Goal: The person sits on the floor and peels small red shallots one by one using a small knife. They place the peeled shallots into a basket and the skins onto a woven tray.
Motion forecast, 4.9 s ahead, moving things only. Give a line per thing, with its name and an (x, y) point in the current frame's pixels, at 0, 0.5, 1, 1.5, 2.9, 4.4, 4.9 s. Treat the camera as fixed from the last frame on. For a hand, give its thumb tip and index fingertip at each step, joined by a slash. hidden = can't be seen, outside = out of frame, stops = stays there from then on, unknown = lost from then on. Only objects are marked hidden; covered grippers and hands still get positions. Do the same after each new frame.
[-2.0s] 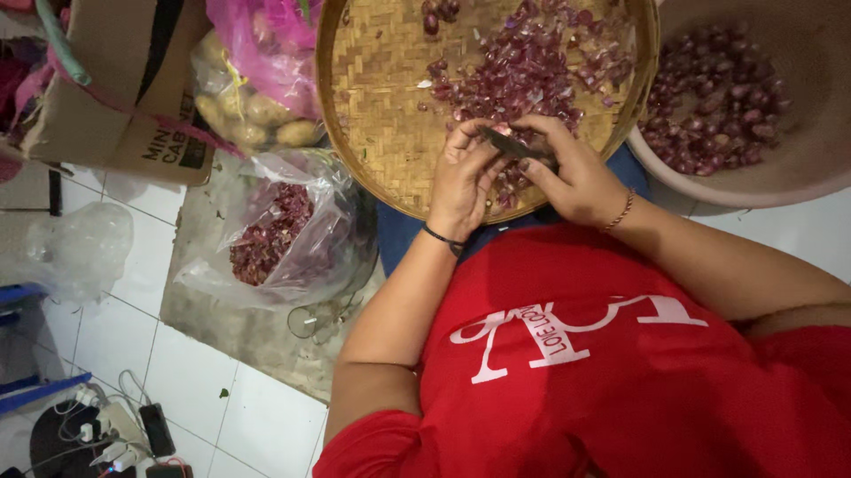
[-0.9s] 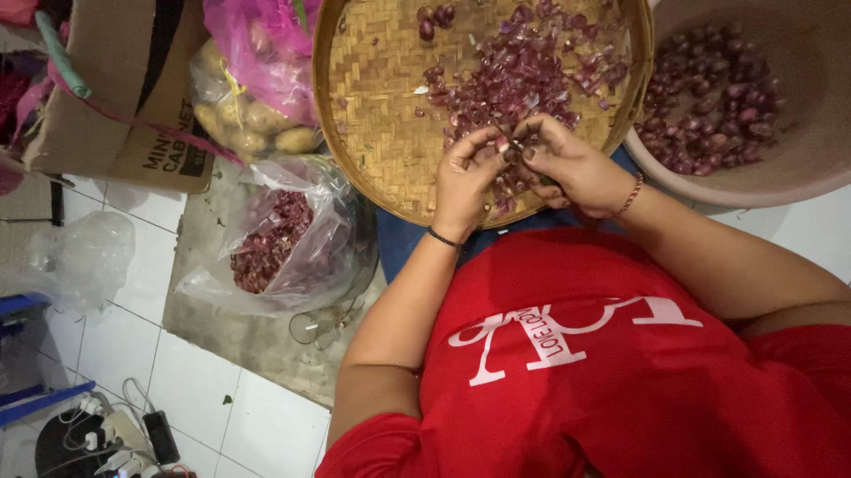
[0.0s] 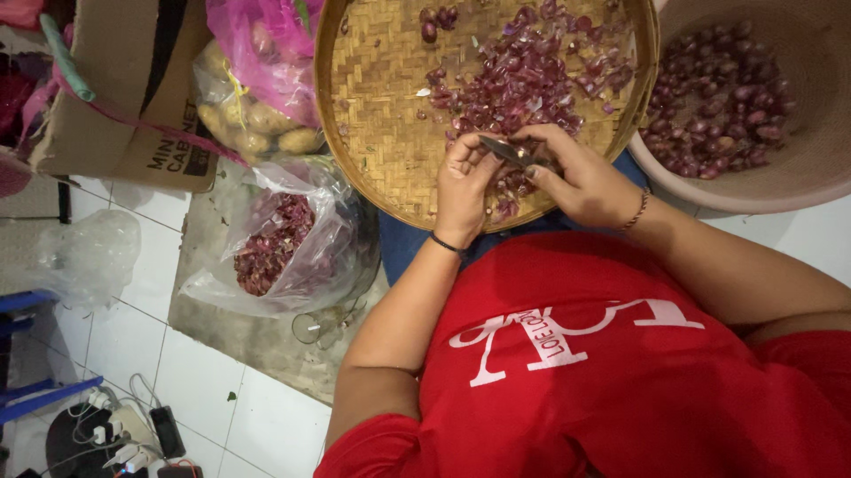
small knife: (513, 154) (515, 155) (525, 153) (537, 149) (532, 148) (532, 151) (528, 155)

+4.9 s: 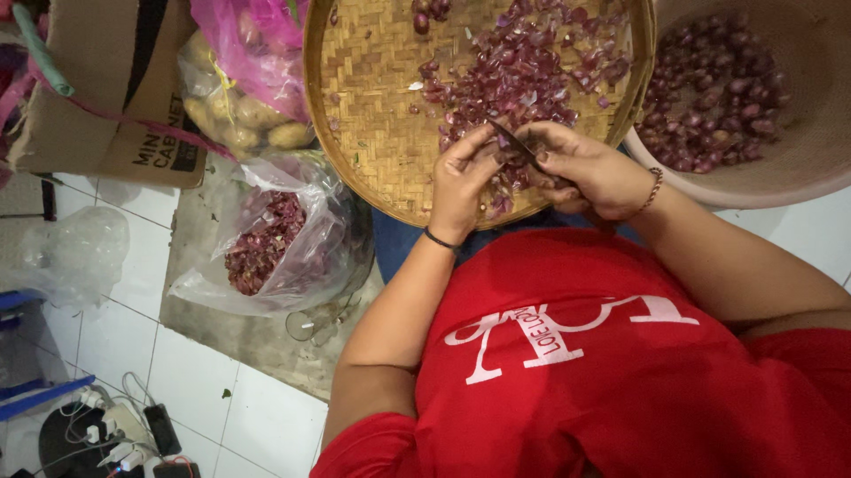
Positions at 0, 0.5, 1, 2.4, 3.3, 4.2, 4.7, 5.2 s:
small knife: (524, 150) (557, 132) (530, 148) (525, 145) (561, 123) (514, 146) (515, 148) (536, 136)
right hand: (541, 161)/(514, 139) (564, 135)/(545, 109) (537, 174)/(522, 140) (534, 174)/(512, 141) (562, 135)/(548, 102) (529, 169)/(515, 137) (531, 172)/(516, 139) (540, 148)/(521, 124)

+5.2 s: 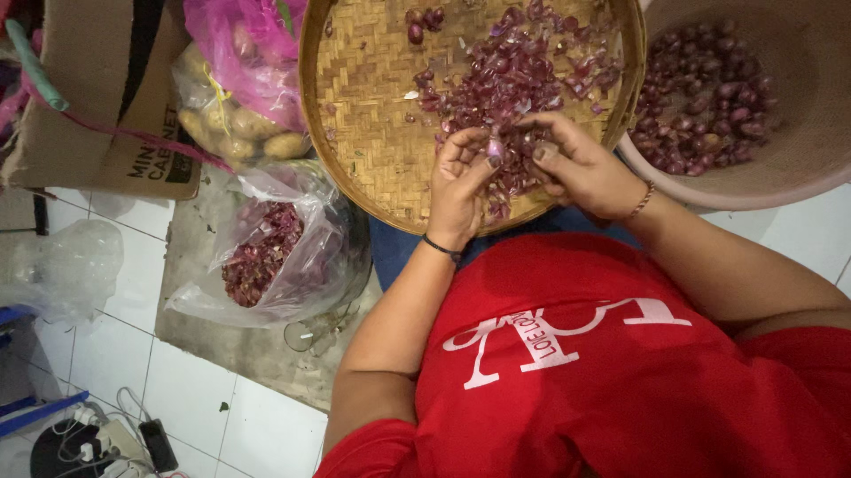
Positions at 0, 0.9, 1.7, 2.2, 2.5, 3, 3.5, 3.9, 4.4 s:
small knife: (529, 141) (525, 159) outside (533, 138) (491, 168) (494, 169) stops
small red shallot: (495, 149) (507, 165) hidden hidden hidden hidden hidden hidden hidden
small red shallot: (415, 33) (415, 33) (436, 31) (428, 125) (464, 161) (468, 159) (471, 162) (474, 166) (479, 166)
left hand: (492, 158)/(483, 131) (516, 166)/(513, 153) (439, 42)/(435, 28) (413, 123)/(417, 115) (472, 160)/(478, 163) (461, 165)/(465, 154) (468, 168)/(473, 147) (477, 169)/(479, 144) (483, 173)/(485, 150)
right hand: (533, 153)/(514, 129) (523, 188)/(523, 152) outside (549, 149)/(532, 118) (513, 186)/(490, 157) (514, 182)/(494, 157) (509, 188)/(487, 156) (512, 188)/(499, 144) (515, 190)/(501, 154)

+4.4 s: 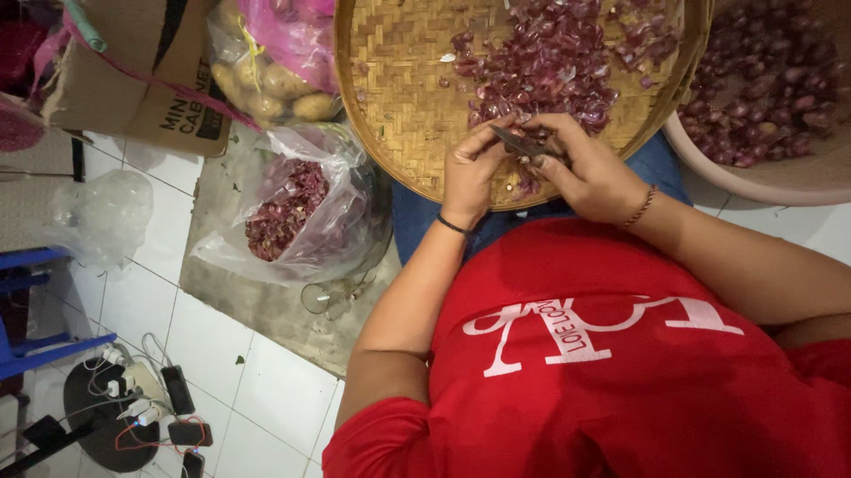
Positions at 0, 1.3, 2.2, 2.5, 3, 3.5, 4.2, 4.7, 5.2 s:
small knife: (523, 143) (560, 121) (522, 137) (537, 133) (536, 133) (566, 119) (528, 141) (538, 133) (522, 137)
small red shallot: (507, 135) (521, 143) (513, 137) (516, 138) (514, 142) (521, 145) (510, 137) stops
right hand: (543, 162)/(532, 122) (556, 130)/(549, 116) (543, 157)/(536, 120) (539, 151)/(529, 124) (552, 162)/(537, 123) (562, 138)/(549, 112) (548, 162)/(535, 122) (541, 150)/(523, 125) (547, 160)/(532, 125)

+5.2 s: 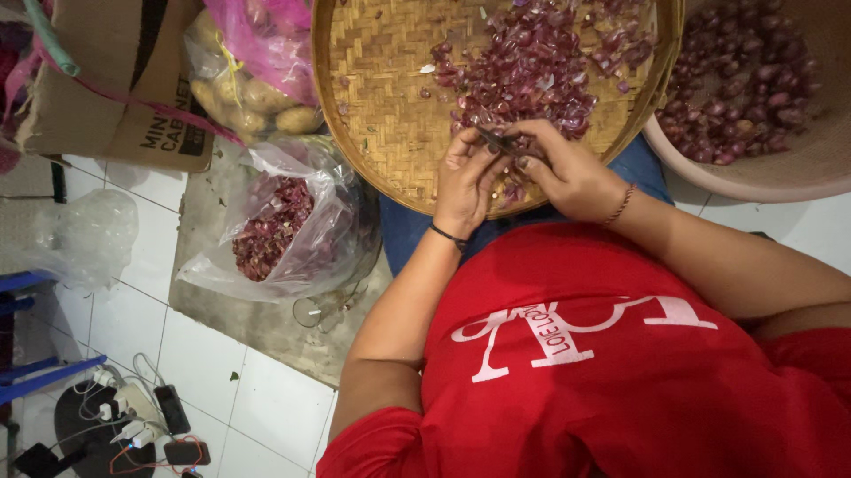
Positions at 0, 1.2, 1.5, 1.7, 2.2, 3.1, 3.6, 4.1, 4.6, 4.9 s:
small knife: (504, 143) (511, 143) (513, 140) (541, 122) (511, 142) (506, 149) (558, 121) (528, 146) (593, 63) (610, 63)
small red shallot: (489, 142) (492, 141) (493, 141) (494, 145) (493, 140) (501, 141) (502, 149) (498, 146) (581, 77) hidden
left hand: (490, 147)/(489, 129) (491, 147)/(485, 132) (493, 149)/(487, 130) (484, 151)/(486, 132) (491, 145)/(489, 126) (501, 159)/(500, 136) (497, 158)/(497, 130) (483, 156)/(491, 140) (488, 153)/(492, 140) (444, 49)/(444, 17)
right hand: (529, 165)/(513, 131) (527, 161)/(510, 132) (529, 160)/(515, 130) (542, 145)/(528, 116) (528, 162)/(508, 131) (537, 169)/(522, 137) (559, 138)/(543, 112) (532, 169)/(524, 144) (575, 86)/(573, 60) outside

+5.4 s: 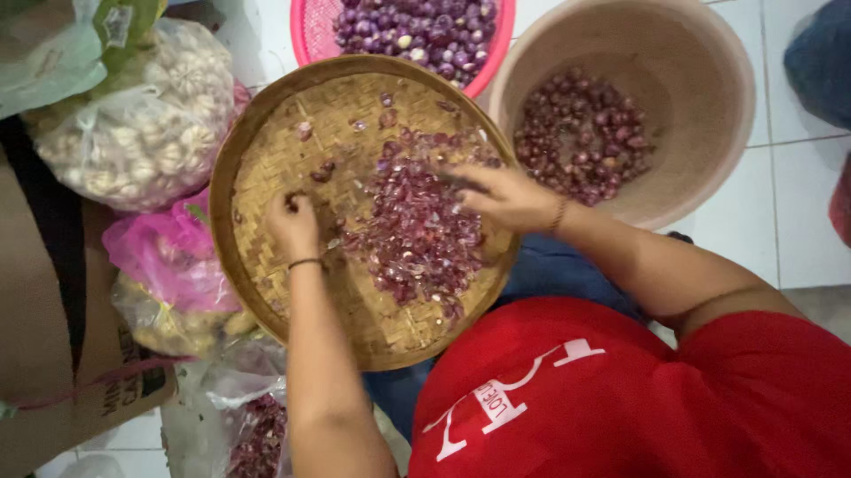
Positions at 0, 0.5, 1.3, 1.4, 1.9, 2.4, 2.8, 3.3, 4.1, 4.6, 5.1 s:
small knife: (452, 179) (388, 257) (395, 255) (397, 251) (390, 272) (391, 270) (392, 262) (415, 239) (394, 269) (398, 265) (408, 258)
small red shallot: (293, 203) (377, 261) (381, 264) (377, 265) (368, 281) (369, 282) (384, 276) (385, 280) (378, 278) stops
left hand: (299, 194)/(297, 189) (377, 266)/(376, 254) (389, 264)/(384, 250) (385, 269)/(379, 255) (385, 268)/(380, 256) (393, 269)/(388, 258) (400, 271)/(395, 258) (398, 276)/(391, 259) (395, 269)/(381, 261) stops
right hand: (459, 198)/(441, 169) (410, 261)/(392, 245) (417, 259)/(388, 244) (410, 257)/(384, 240) (410, 278)/(384, 250) (410, 273)/(393, 250) (408, 268)/(398, 252) (413, 250)/(407, 239) (414, 276)/(397, 255) stops

